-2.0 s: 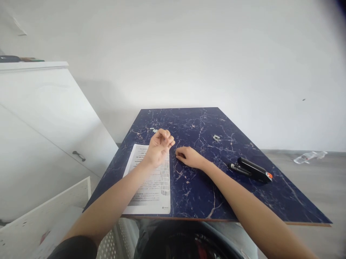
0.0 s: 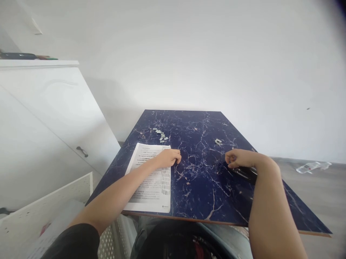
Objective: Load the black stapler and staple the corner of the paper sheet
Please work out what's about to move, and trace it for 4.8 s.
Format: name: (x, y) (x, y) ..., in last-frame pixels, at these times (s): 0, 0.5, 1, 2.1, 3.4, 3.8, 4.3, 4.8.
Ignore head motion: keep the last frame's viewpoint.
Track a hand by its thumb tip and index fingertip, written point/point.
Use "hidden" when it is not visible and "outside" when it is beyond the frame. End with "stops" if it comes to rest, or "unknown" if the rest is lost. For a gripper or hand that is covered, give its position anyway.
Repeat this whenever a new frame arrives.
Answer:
black stapler: (243, 172) (229, 162) (213, 162) (217, 160) (196, 148) (206, 146) (207, 140) (193, 147)
printed paper sheet: (150, 180) (150, 180) (150, 180) (150, 180) (152, 179) (157, 184) (184, 177) (191, 178)
left hand: (173, 159)/(177, 165) (173, 159)/(177, 166) (173, 159)/(178, 166) (174, 159)/(178, 165) (167, 150)/(170, 151) (165, 182)/(176, 159) (193, 169)/(196, 161) (183, 166)/(186, 158)
right hand: (230, 167)/(229, 165) (213, 152)/(215, 154) (204, 154)/(205, 156) (216, 164)/(214, 161) (193, 148)/(190, 142) (205, 145)/(202, 138) (206, 139)/(204, 131) (192, 147)/(189, 139)

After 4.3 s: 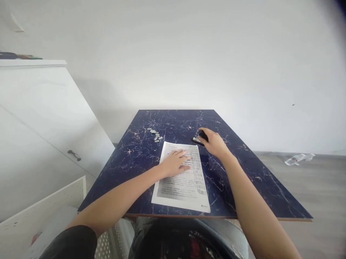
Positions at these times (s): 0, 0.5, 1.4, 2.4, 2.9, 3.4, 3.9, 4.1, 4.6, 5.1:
black stapler: (202, 137) (189, 144) (185, 150) (186, 149) (187, 146) (191, 141) (191, 142) (190, 143) (189, 143) (184, 147)
printed paper sheet: (181, 175) (188, 175) (188, 175) (187, 174) (183, 177) (174, 183) (162, 186) (159, 187) (156, 182) (156, 183)
left hand: (190, 167)/(192, 159) (180, 165)/(182, 156) (165, 144)/(167, 143) (174, 157)/(175, 151) (173, 159)/(175, 153) (170, 162)/(173, 160) (171, 175)/(179, 163) (171, 170)/(172, 163) (172, 166)/(178, 159) (175, 155)/(176, 155)
right hand: (201, 137)/(198, 130) (188, 145)/(184, 137) (183, 147)/(181, 145) (184, 152)/(187, 150) (188, 148)/(192, 148) (191, 144)/(195, 144) (191, 145)/(195, 145) (191, 145)/(195, 145) (189, 146)/(192, 146) (185, 148)/(185, 145)

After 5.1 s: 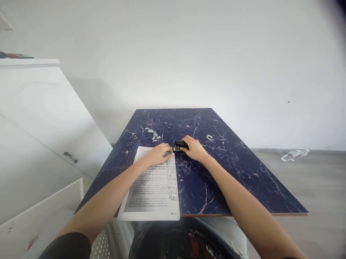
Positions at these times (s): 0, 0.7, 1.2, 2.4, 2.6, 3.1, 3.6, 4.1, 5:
left hand: (172, 155)/(173, 155) (171, 152)/(172, 152) (158, 140)/(160, 140) (169, 150)/(176, 147) (169, 150)/(176, 148) (167, 149)/(174, 147) (169, 148)/(169, 148) (168, 149)/(167, 149) (163, 142)/(163, 142)
right hand: (182, 147)/(182, 144) (195, 139)/(194, 145) (195, 140)/(193, 145) (185, 140)/(185, 142) (185, 140)/(185, 143) (184, 140)/(185, 145) (184, 140)/(185, 145) (184, 140)/(185, 145) (185, 150)/(186, 146)

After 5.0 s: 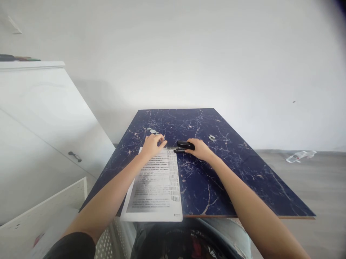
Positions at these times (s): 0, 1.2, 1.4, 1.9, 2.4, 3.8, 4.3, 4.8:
small strip of staples: hidden (158, 139) (158, 140) (165, 141) (169, 142) (169, 147) hidden hidden
left hand: (165, 143)/(165, 142) (157, 143)/(159, 142) (164, 141)/(164, 139) (168, 142)/(167, 139) (169, 142)/(169, 139) (169, 147)/(171, 146) stops

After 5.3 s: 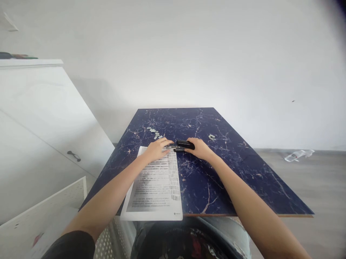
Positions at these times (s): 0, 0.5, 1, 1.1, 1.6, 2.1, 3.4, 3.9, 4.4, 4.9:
left hand: (170, 149)/(173, 144) (162, 144)/(164, 148) (163, 145)/(166, 147) (164, 146)/(168, 148) (166, 150)/(170, 147) (167, 154)/(171, 147) (167, 149)/(170, 147) (167, 150)/(168, 149) (164, 145)/(165, 147) (163, 144)/(166, 145)
right hand: (187, 149)/(188, 147) (191, 153)/(191, 144) (193, 153)/(194, 147) (193, 153)/(194, 147) (193, 153)/(194, 147) (192, 153)/(194, 147) (189, 148)/(192, 147) (186, 150)/(186, 143) (189, 145)/(186, 140) (188, 146)/(185, 141)

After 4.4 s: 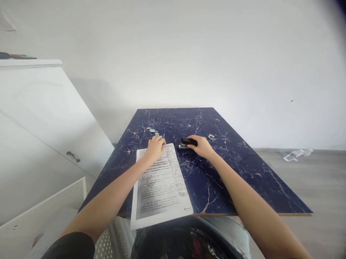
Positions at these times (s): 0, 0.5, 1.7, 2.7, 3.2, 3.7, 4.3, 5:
black stapler: (188, 144) (188, 145) (187, 145) (227, 158) (235, 162) (235, 162) (235, 162) (221, 158)
printed paper sheet: (159, 183) (159, 182) (158, 186) (158, 184) (163, 180) (176, 154) (176, 144) (172, 139)
left hand: (163, 145)/(165, 147) (163, 144)/(166, 145) (166, 148)/(168, 148) (165, 147)/(168, 148) (168, 142)/(170, 144) (163, 139)/(160, 132) (166, 142)/(169, 135) (163, 138)/(163, 131)
right hand: (189, 145)/(186, 140) (188, 146)/(185, 141) (186, 150)/(185, 142) (227, 163)/(227, 155) (179, 162)/(180, 156) (189, 139)/(189, 143) (200, 138)/(199, 137) (222, 161)/(220, 158)

